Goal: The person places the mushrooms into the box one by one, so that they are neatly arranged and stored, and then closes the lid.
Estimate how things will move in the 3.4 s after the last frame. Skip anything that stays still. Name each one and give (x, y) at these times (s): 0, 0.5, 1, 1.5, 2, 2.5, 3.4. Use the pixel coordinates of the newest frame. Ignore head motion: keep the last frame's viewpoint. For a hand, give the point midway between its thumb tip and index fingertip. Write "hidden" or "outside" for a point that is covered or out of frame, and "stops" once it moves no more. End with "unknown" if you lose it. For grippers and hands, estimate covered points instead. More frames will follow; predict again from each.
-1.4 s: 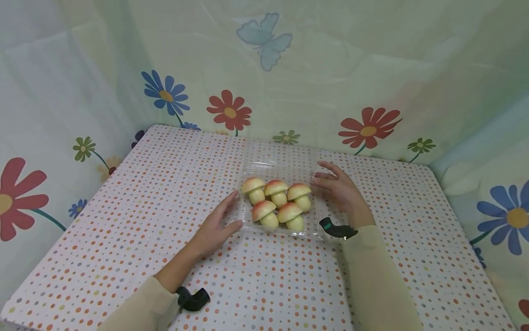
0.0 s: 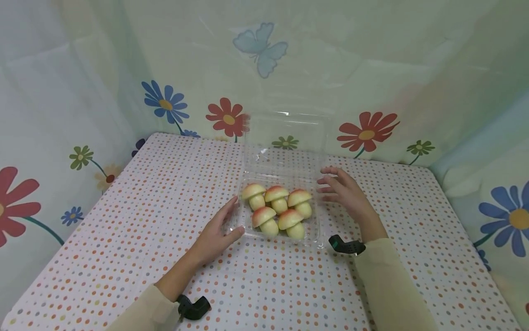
clear plastic box with hinged lid: (283, 177) (283, 182) (280, 196) (279, 205) (278, 209) stops
right hand: (334, 174) (339, 175) (340, 180) (334, 195) (333, 203) (333, 214) (332, 220)

